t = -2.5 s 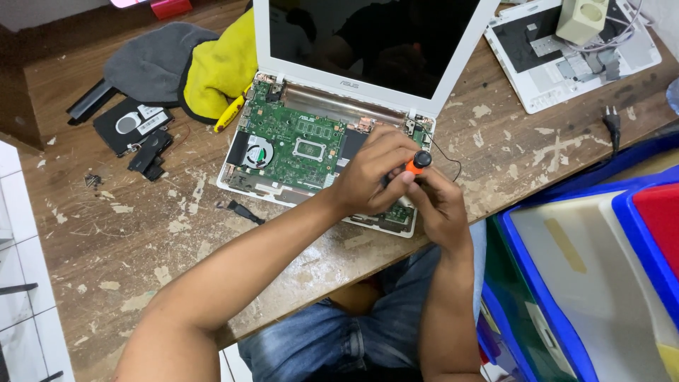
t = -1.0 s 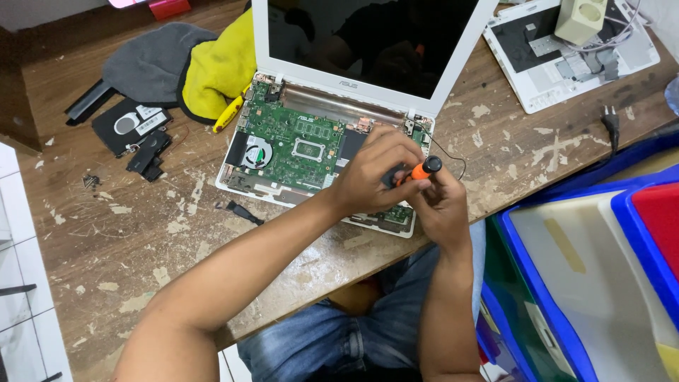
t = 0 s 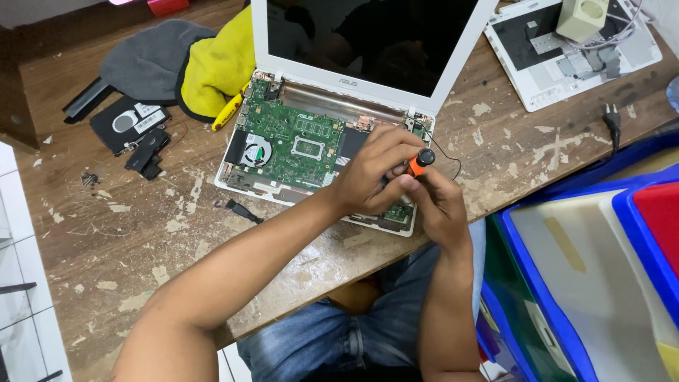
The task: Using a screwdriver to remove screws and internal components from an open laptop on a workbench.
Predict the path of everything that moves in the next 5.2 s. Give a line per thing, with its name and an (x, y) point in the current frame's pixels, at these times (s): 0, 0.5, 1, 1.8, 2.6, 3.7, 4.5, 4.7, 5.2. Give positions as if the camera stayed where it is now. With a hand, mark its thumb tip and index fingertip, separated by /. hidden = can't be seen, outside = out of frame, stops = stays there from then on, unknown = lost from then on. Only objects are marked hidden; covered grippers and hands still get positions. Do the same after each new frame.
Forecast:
orange and black screwdriver: (416, 167) (421, 170) (420, 168) (435, 162) (490, 167) (488, 165) stops
left hand: (417, 183)/(426, 160) (429, 185)/(417, 167) (429, 183)/(421, 166) (424, 175)/(433, 148) (425, 183)/(424, 176) (429, 177)/(428, 176) (429, 174)/(429, 172) stops
right hand: (409, 181)/(399, 176) (402, 184)/(400, 175) (401, 185)/(399, 175) (411, 179)/(415, 165) (476, 168)/(481, 163) (478, 165)/(479, 161) (470, 167)/(474, 162) stops

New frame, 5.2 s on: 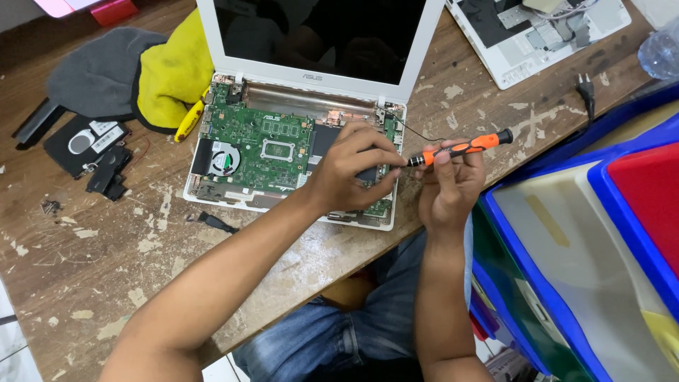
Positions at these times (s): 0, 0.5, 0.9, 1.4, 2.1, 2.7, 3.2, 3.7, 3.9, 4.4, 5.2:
orange and black screwdriver: (456, 150) (454, 150) (454, 151) (454, 151) (452, 149) (452, 149) (449, 151) (451, 150) (451, 149) (446, 153) (406, 173)
left hand: (400, 169)/(404, 165) (406, 172)/(406, 162) (405, 171)/(410, 158) (402, 167)/(406, 151) (398, 167)/(404, 153) (402, 171)/(405, 155) (401, 172)/(404, 158) (393, 169)/(405, 156) (394, 168)/(405, 156) (388, 159)/(402, 154) (386, 168)/(399, 147)
right hand: (443, 154)/(446, 147) (440, 154)/(444, 148) (440, 154)/(445, 148) (441, 154)/(446, 145) (438, 155)/(446, 143) (436, 155)/(445, 142) (434, 156)/(443, 143) (435, 155)/(443, 143) (434, 156)/(443, 143) (428, 161)/(435, 146) (383, 190)/(394, 173)

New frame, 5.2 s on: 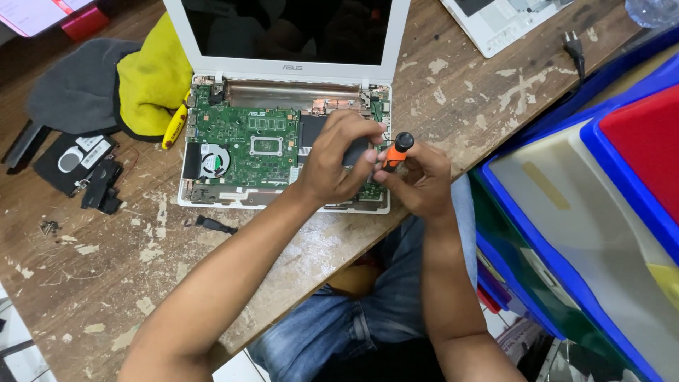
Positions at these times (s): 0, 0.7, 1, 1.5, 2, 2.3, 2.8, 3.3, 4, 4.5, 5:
orange and black screwdriver: (396, 154) (392, 160) (393, 161) (392, 168) (393, 167) (392, 172) (384, 159) (392, 159) (386, 167) (392, 165) (392, 168)
left hand: (374, 151)/(384, 127) (385, 167)/(402, 142) (385, 166)/(402, 142) (387, 176)/(406, 151) (389, 199)/(407, 154) (387, 199)/(405, 155) (379, 170)/(398, 142) (395, 164)/(405, 149) (399, 174)/(399, 153) (399, 172)/(402, 150) (407, 178)/(407, 156)
right hand: (375, 174)/(384, 155) (374, 178)/(385, 160) (374, 177)/(385, 160) (374, 176)/(388, 164) (378, 174)/(380, 177) (382, 175)/(374, 174) (366, 178)/(376, 156) (382, 174)/(375, 163) (384, 177)/(381, 171) (380, 179)/(384, 164) (387, 180)/(379, 165)

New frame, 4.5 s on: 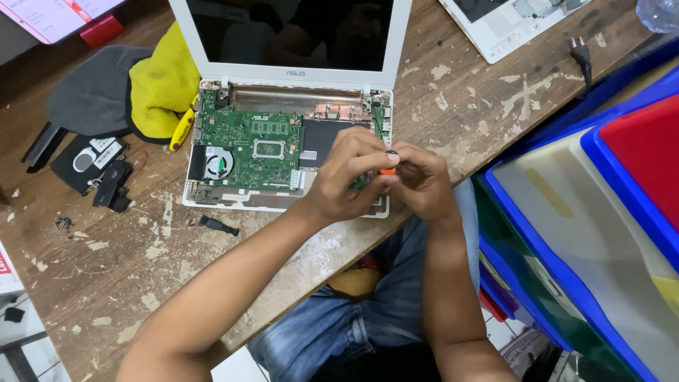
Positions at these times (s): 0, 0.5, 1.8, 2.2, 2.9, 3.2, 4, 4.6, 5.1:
right hand: (378, 184)/(382, 169) (385, 186)/(378, 170) (383, 182)/(398, 160) (383, 183)/(394, 166) (380, 181)/(382, 168) (374, 182)/(379, 163) (374, 183)/(379, 160) (379, 182)/(383, 163) (376, 185)/(387, 169)

